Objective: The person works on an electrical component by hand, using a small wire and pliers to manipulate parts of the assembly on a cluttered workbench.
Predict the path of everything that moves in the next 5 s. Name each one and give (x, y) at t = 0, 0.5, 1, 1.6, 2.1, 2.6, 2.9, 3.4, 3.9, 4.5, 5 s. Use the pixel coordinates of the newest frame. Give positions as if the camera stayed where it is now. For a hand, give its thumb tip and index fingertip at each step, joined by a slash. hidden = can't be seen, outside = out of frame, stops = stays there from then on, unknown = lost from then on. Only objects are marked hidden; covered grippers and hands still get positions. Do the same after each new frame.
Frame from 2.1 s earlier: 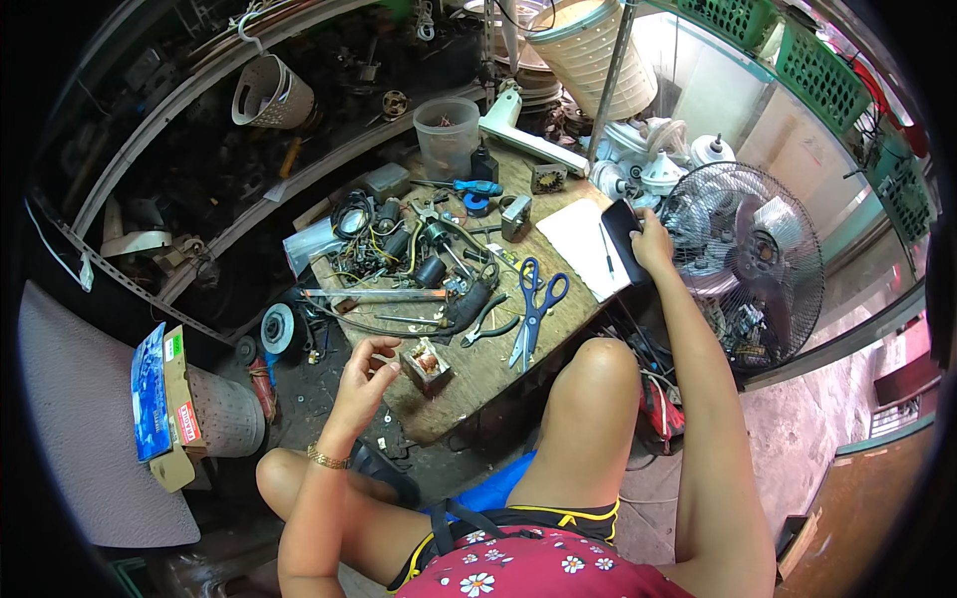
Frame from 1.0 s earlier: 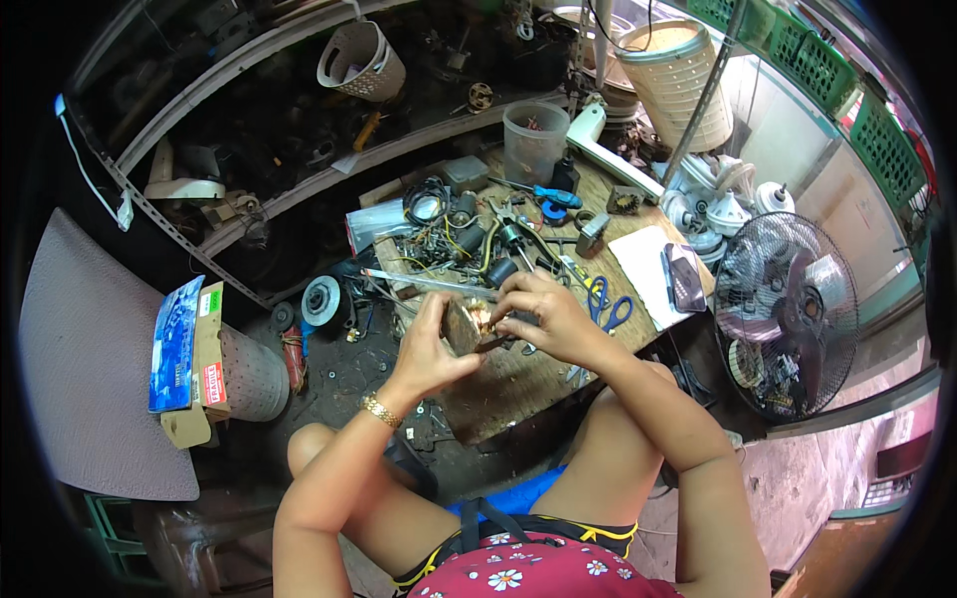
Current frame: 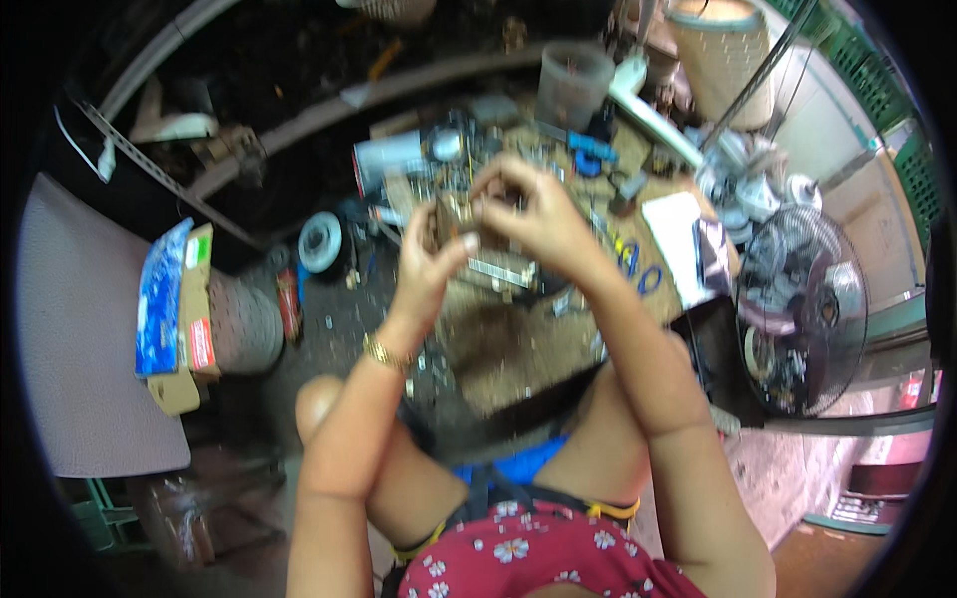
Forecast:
small transformer with copper windings: (467, 224) (483, 226) (455, 208) (454, 204) (438, 209) (442, 211) (458, 218) (465, 231) (440, 220) (428, 224) (395, 211)
left hand: (473, 241)/(451, 203) (482, 236)/(446, 174) (442, 223)/(456, 200) (448, 217)/(428, 212) (441, 224)/(411, 217) (433, 220)/(406, 211) (461, 232)/(435, 199) (462, 236)/(450, 208) (408, 210)/(453, 201) (397, 210)/(446, 201) (358, 206)/(404, 187)
right hand: (482, 209)/(484, 198) (489, 209)/(487, 196) (479, 232)/(487, 219) (476, 232)/(487, 223) (468, 231)/(477, 222) (469, 241)/(480, 236) (488, 204)/(478, 187) (479, 217)/(471, 207) (478, 238)/(481, 226) (448, 269)/(458, 255) (442, 328)/(461, 303)

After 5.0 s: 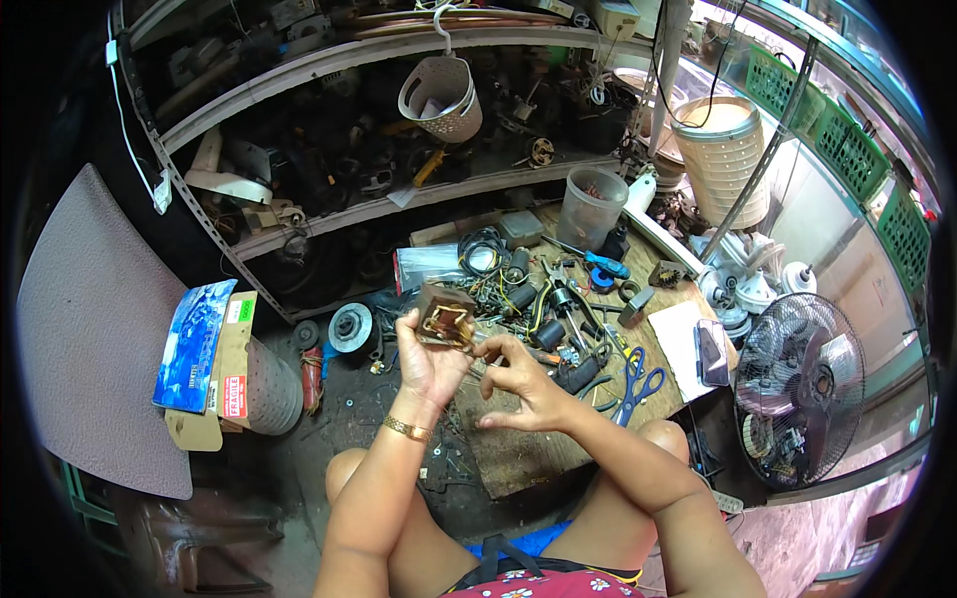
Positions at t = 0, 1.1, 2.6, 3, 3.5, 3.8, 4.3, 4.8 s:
small transformer with copper windings: (446, 318) (483, 337) (506, 360) (504, 362) (500, 362) (491, 345) (440, 324) (436, 323)
left hand: (413, 309)/(453, 299) (518, 363)/(470, 305) (531, 385)/(495, 326) (529, 383)/(497, 326) (518, 374)/(495, 323) (499, 348)/(484, 316) (399, 298)/(443, 297) (391, 300)/(436, 296)
right hand: (479, 417)/(495, 398) (530, 314)/(525, 310) (513, 348)/(521, 331) (500, 346)/(510, 332) (498, 347)/(503, 351) (500, 327)/(497, 314) (488, 381)/(491, 375) (466, 380)/(483, 365)

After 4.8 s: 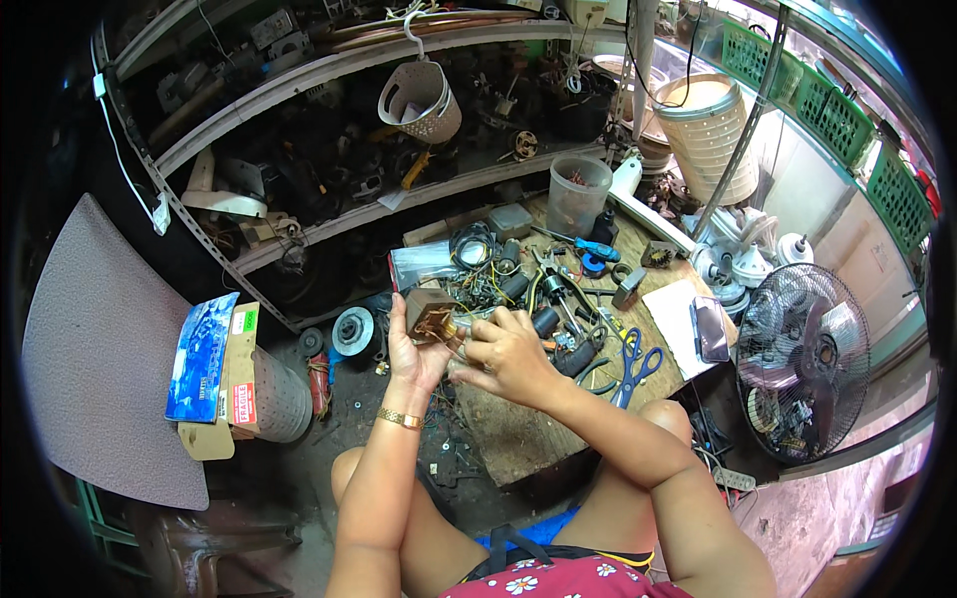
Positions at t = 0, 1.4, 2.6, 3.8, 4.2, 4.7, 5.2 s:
small transformer with copper windings: (431, 317) (474, 331) (475, 335) (489, 351) (476, 335) (488, 354) (488, 356)
thin copper wire: hidden hidden (494, 332) hidden (536, 297) hidden hidden
left hand: (386, 297)/(429, 291) (487, 353)/(465, 302) (492, 352)/(466, 303) (524, 364)/(484, 321) (503, 352)/(467, 306) (498, 355)/(489, 321) (488, 345)/(491, 321)
right hand: (461, 369)/(477, 353) (481, 339)/(470, 337) (512, 316)/(495, 333) (511, 251)/(504, 291) (576, 239)/(561, 251) (503, 341)/(500, 328) (491, 331)/(497, 325)

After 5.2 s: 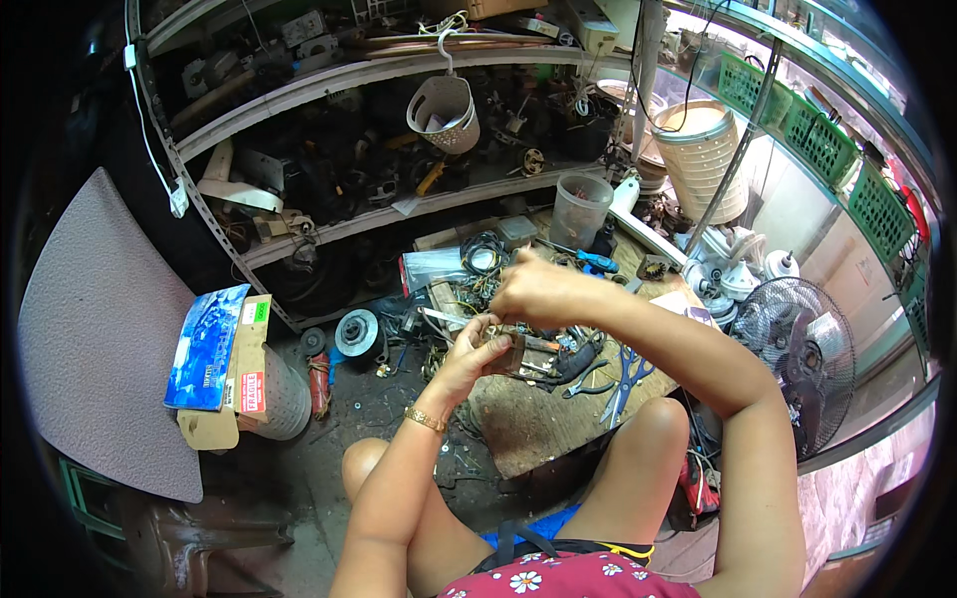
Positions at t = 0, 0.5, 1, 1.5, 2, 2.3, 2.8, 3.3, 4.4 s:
small transformer with copper windings: (502, 348) (486, 331) (475, 330) (473, 337) (456, 326) (407, 306) (449, 314) (476, 327) (508, 371)
left hand: (505, 336)/(505, 318) (449, 304)/(494, 307) (435, 303)/(485, 311) (436, 309)/(477, 313) (415, 299)/(462, 304) (367, 290)/(414, 290) (419, 312)/(435, 286) (493, 351)/(462, 299) (523, 386)/(483, 348)
right hand: (509, 323)/(514, 318) (501, 272)/(476, 254) (515, 367)/(504, 358) (486, 380)/(491, 363) (496, 391)/(480, 379) (563, 440)/(563, 425) (462, 344)/(453, 342) (479, 343)/(475, 344) (549, 340)/(534, 360)

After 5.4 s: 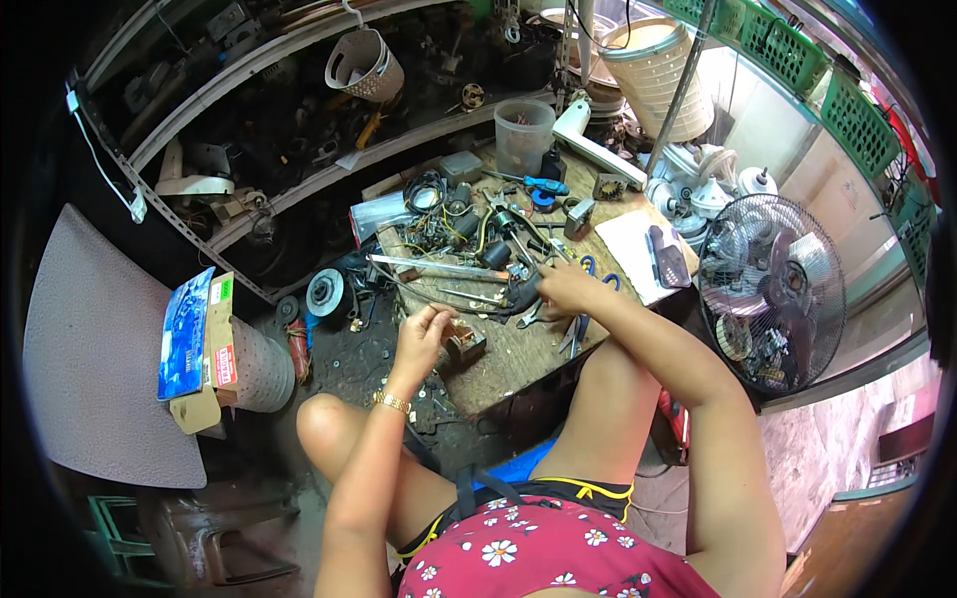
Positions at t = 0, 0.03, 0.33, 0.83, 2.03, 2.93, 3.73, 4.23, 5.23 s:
small dark-handled cutting pliers: (534, 314) (534, 314) (543, 320) (514, 318) (485, 339) (534, 318) stops
thin copper wire: (454, 308) (453, 308) (452, 314) (457, 315) (459, 316) (438, 278) (473, 295) (444, 247) (459, 268)
left hand: (455, 311)/(463, 315) (446, 312)/(455, 317) (455, 309)/(454, 309) (458, 307)/(456, 307) (458, 303)/(461, 304) (426, 276)/(436, 295) (455, 323)/(436, 311) (387, 238)/(413, 250) (456, 263)/(455, 284)
right hand: (544, 300)/(540, 284) (558, 317)/(554, 299) (563, 323)/(558, 310) (526, 320)/(520, 318) (498, 343)/(501, 323) (470, 237)/(471, 181) (528, 288)/(523, 286) (489, 257)/(490, 251) (467, 282)/(474, 269)

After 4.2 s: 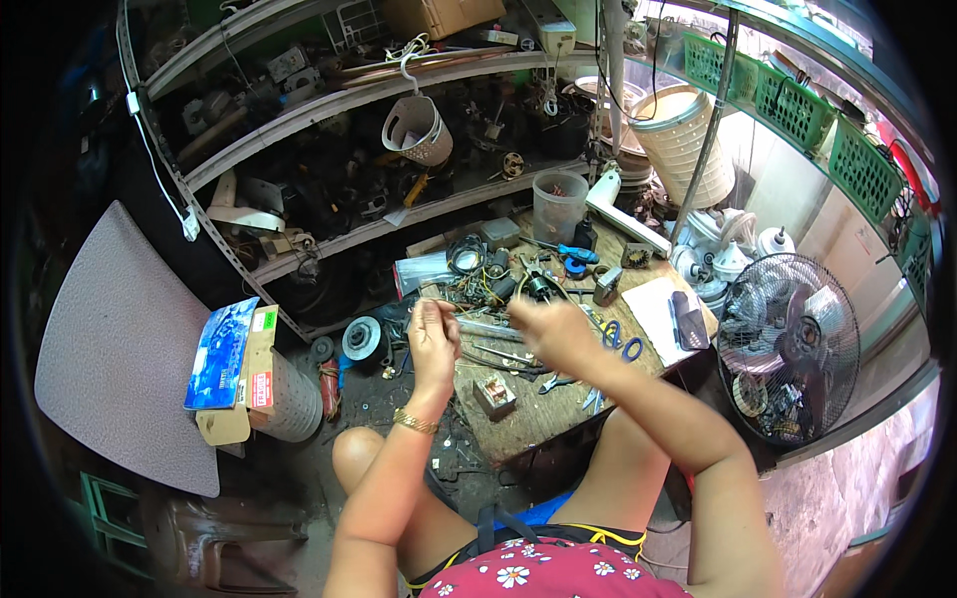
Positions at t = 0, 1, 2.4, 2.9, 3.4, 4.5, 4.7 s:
small transformer with copper windings: (493, 396) (493, 396) (494, 378) (473, 367) (472, 369) (433, 336) (431, 336)
thin copper wire: (478, 311) (490, 329) (485, 348) (476, 348) (467, 347) hidden hidden
left hand: (429, 299)/(450, 312) (489, 325)/(485, 344) (501, 397)/(475, 351) (480, 383)/(459, 338) (464, 366)/(477, 353) (410, 336)/(440, 324) (414, 335)/(440, 322)
right hand: (517, 321)/(518, 316) (498, 342)/(504, 331) (495, 369)/(498, 362) (480, 361)/(480, 352) (471, 349)/(474, 354) (453, 332)/(450, 323) (443, 350)/(442, 341)

